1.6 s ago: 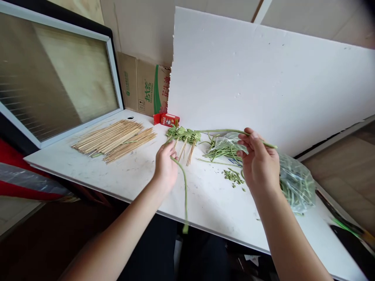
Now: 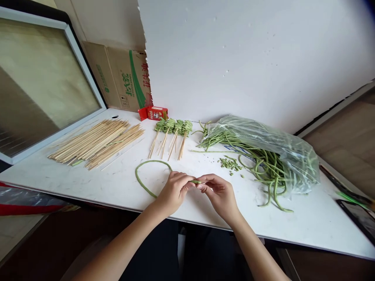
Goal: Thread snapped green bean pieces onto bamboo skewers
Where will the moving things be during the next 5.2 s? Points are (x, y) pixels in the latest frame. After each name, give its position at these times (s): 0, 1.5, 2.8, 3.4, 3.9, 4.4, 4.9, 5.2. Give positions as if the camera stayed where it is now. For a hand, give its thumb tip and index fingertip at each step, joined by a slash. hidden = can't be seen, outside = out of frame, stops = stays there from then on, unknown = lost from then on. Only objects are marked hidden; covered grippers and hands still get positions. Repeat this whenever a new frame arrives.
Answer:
long green bean: (149, 162) (145, 162) (142, 163) (143, 163) (143, 163) (141, 164) stops
left hand: (194, 182)/(200, 184) (189, 184)/(194, 185) (187, 182)/(193, 177) (188, 183)/(193, 179) (189, 183)/(193, 179) (190, 186)/(194, 177) (189, 183)/(192, 182) (192, 186)/(194, 188)
right hand: (198, 184)/(198, 181) (226, 167)/(227, 166) (220, 161)/(215, 157) (231, 166)/(228, 173) (245, 168)/(244, 180) (202, 188)/(200, 179) (198, 187)/(197, 182) (198, 185)/(195, 189)

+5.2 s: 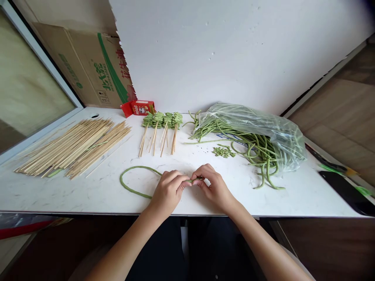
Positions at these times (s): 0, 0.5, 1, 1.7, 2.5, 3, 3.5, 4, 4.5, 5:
long green bean: (130, 168) (133, 167) (130, 168) (132, 170) (133, 171) (133, 172) (137, 175) stops
short green bean piece: hidden hidden (206, 171) (206, 175) (206, 182) stops
short green bean piece: hidden hidden hidden hidden hidden hidden hidden hidden (207, 175) (205, 187)
left hand: (188, 180)/(191, 181) (182, 183)/(191, 192) (182, 176)/(191, 173) (185, 179)/(189, 177) (186, 179)/(190, 179) (185, 179)/(190, 172) (186, 179)/(189, 178) (184, 184)/(189, 193) (189, 181)/(191, 181) (190, 183)/(191, 179)
right hand: (194, 178)/(192, 182) (190, 187)/(192, 195) (201, 172)/(200, 169) (192, 182)/(190, 180) (201, 172)/(200, 172) (205, 169)/(202, 173) (195, 181)/(192, 178) (194, 183)/(192, 190) (203, 169)/(202, 170) (210, 165)/(201, 168)

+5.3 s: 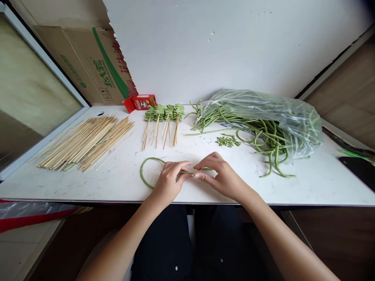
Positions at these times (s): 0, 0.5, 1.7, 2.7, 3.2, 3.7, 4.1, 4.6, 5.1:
long green bean: (141, 169) (141, 168) (146, 166) (145, 171) (147, 176) (147, 179) (145, 182) (137, 178) (140, 189)
left hand: (189, 173)/(192, 163) (190, 173)/(192, 165) (189, 169)/(191, 169) (189, 171)/(192, 176) (188, 172)/(192, 179) (192, 175)/(195, 184) (194, 177)/(195, 187) (191, 172)/(194, 174) (191, 176)/(194, 185)
right hand: (196, 177)/(195, 171) (207, 178)/(207, 178) (199, 172)/(196, 170) (198, 171)/(193, 174) (193, 174)/(194, 178) (196, 179)/(198, 182) (196, 179)/(198, 183) (196, 174)/(194, 174) (193, 177)/(194, 180)

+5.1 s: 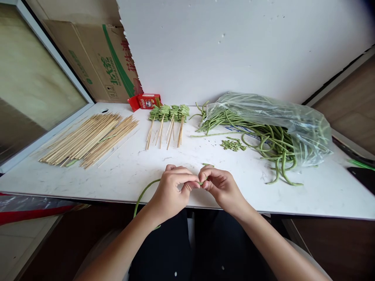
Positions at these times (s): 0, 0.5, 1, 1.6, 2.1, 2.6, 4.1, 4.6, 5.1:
long green bean: (144, 190) (141, 198) (141, 232) (147, 163) (131, 147) (153, 167) (151, 172) (152, 172) (153, 169)
left hand: (196, 179)/(199, 189) (203, 182)/(201, 192) (213, 157)/(206, 167) (180, 93)/(168, 107) (200, 141)/(201, 140) (204, 168)/(203, 164) (190, 170)/(192, 154) (195, 173)/(193, 158) (196, 177)/(199, 183)
right hand: (199, 181)/(200, 184) (198, 182)/(201, 186) (202, 157)/(205, 162) (207, 157)/(208, 157) (226, 148)/(216, 147) (210, 163)/(210, 160) (214, 159)/(211, 159) (200, 172)/(197, 171) (198, 174)/(200, 182)

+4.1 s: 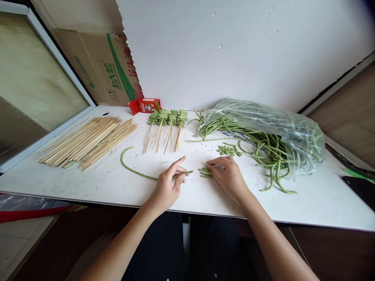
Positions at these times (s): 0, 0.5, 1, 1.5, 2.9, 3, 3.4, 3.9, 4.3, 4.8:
short green bean piece: hidden hidden hidden hidden hidden hidden (203, 178) (214, 163) hidden hidden
left hand: (184, 175)/(187, 159) (189, 178)/(188, 163) (190, 183)/(192, 188) (191, 180)/(193, 180) (189, 177)/(191, 178) (190, 179)/(191, 181) (190, 181)/(191, 186) (186, 179)/(196, 173) (189, 181)/(194, 169) (192, 182)/(194, 181)
right hand: (209, 165)/(206, 164) (194, 178)/(191, 177) (192, 180)/(193, 188) (214, 160)/(211, 159) (194, 179)/(194, 179) (195, 178)/(194, 181) (196, 178)/(196, 181) (213, 161)/(209, 160) (195, 180)/(193, 178) (195, 179)/(193, 181)

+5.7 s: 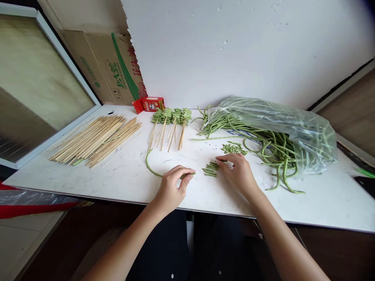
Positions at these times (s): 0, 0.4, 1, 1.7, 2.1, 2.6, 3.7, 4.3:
long green bean: (155, 173) (156, 174) (161, 176) (162, 177) (159, 175) (162, 177) (168, 175) (166, 172)
left hand: (191, 175)/(196, 173) (194, 177)/(198, 174) (195, 179)/(197, 171) (192, 181)/(198, 188) (190, 176)/(193, 178) (192, 178)/(200, 174) (195, 180)/(197, 190) (193, 175)/(195, 179)
right hand: (217, 159)/(216, 159) (223, 155)/(217, 157) (201, 176)/(199, 176) (197, 179)/(198, 186) (226, 154)/(226, 156) (224, 156)/(219, 156) (198, 180)/(200, 185) (226, 155)/(222, 154)

